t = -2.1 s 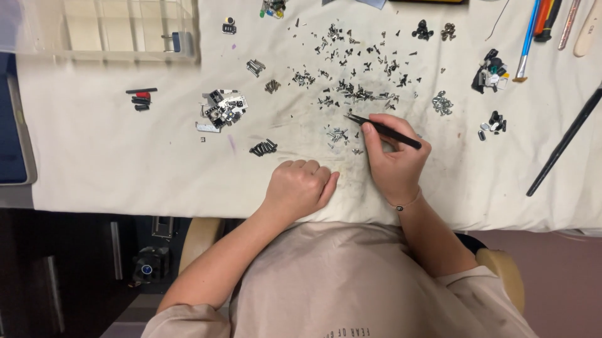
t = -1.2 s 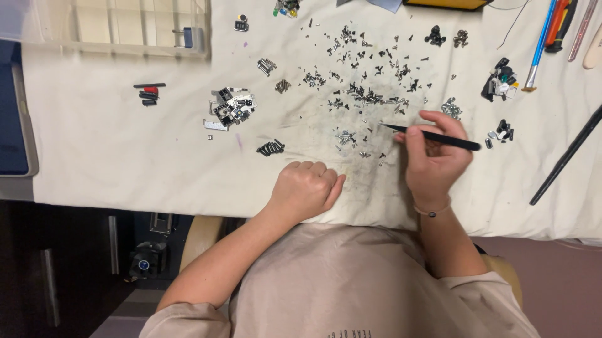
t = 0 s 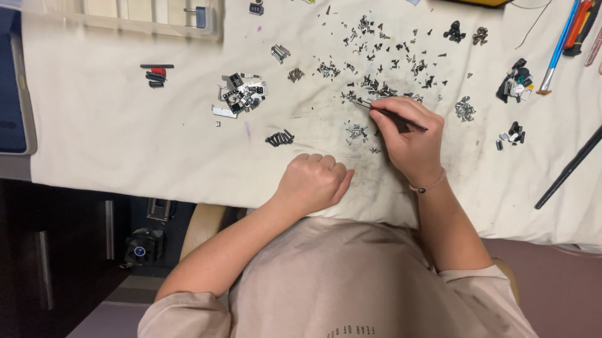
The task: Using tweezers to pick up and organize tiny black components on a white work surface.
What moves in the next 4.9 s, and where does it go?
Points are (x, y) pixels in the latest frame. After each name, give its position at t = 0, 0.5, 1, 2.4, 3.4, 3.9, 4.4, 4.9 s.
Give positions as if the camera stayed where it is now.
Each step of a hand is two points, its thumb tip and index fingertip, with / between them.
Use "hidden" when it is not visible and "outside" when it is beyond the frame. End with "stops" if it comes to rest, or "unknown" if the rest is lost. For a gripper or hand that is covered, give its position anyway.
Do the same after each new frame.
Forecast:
black tweezers: (393, 115) (446, 113) (492, 162) (479, 137) (403, 140) (489, 159) (491, 170) (401, 137)
tiny screw: hidden (389, 103) (441, 146) hidden hidden hidden hidden hidden
right hand: (374, 108)/(374, 106) (426, 103)/(426, 107) (481, 150)/(479, 153) (466, 124)/(486, 110) (382, 134)/(382, 134) (479, 147)/(469, 150) (481, 156)/(473, 159) (384, 130)/(380, 129)

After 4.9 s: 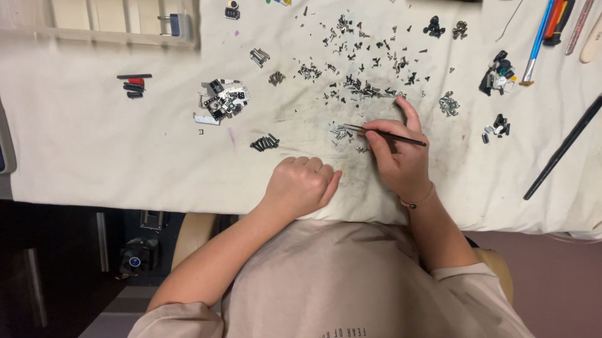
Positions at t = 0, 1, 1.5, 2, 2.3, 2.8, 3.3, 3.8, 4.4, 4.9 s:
black tweezers: (387, 135) (478, 151) (478, 154) (386, 145) (379, 139) (386, 135) (375, 141) (481, 151) (481, 158) (386, 155)
right hand: (369, 129)/(366, 128) (466, 143)/(455, 142) (467, 145)/(457, 143) (369, 138)/(364, 137) (363, 135)/(359, 133) (368, 130)/(364, 133) (359, 134)/(356, 136) (470, 141)/(457, 142) (475, 147)/(461, 150) (364, 146)/(365, 143)

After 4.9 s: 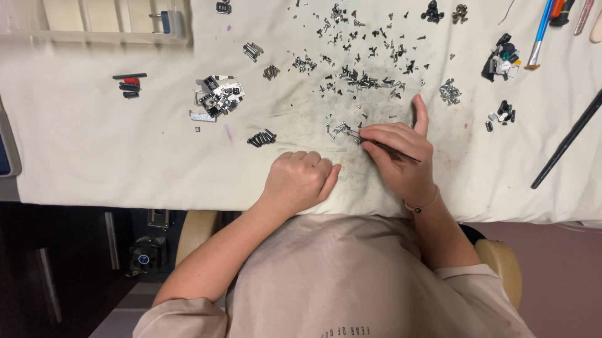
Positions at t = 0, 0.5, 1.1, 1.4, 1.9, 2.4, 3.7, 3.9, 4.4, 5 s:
black tweezers: (384, 146) (382, 144) (472, 151) (469, 158) (452, 147) (370, 127) (480, 155) (469, 132) (413, 96) (413, 86)
right hand: (362, 138)/(362, 135) (360, 135)/(360, 135) (453, 138)/(443, 143) (455, 146)/(448, 146) (433, 134)/(432, 134) (351, 122)/(367, 124) (470, 143)/(485, 142) (448, 121)/(450, 120) (393, 90)/(395, 88) (390, 82)/(390, 83)

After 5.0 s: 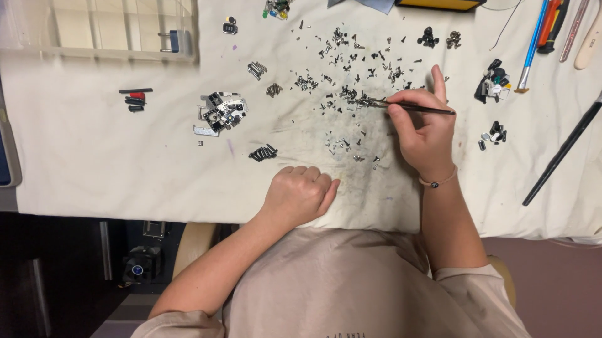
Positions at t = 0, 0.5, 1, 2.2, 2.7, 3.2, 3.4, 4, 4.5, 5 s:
black tweezers: (411, 107) (407, 108) (471, 131) (398, 107) (393, 107) (392, 109) (395, 111) (387, 113) (473, 141) (474, 168)
right hand: (389, 102)/(388, 104) (388, 103)/(389, 107) (453, 123)/(447, 129) (374, 101)/(374, 102) (371, 100)/(371, 103) (372, 104)/(373, 105) (373, 104)/(373, 105) (366, 105)/(366, 106) (458, 131)/(446, 139) (460, 158)/(451, 159)

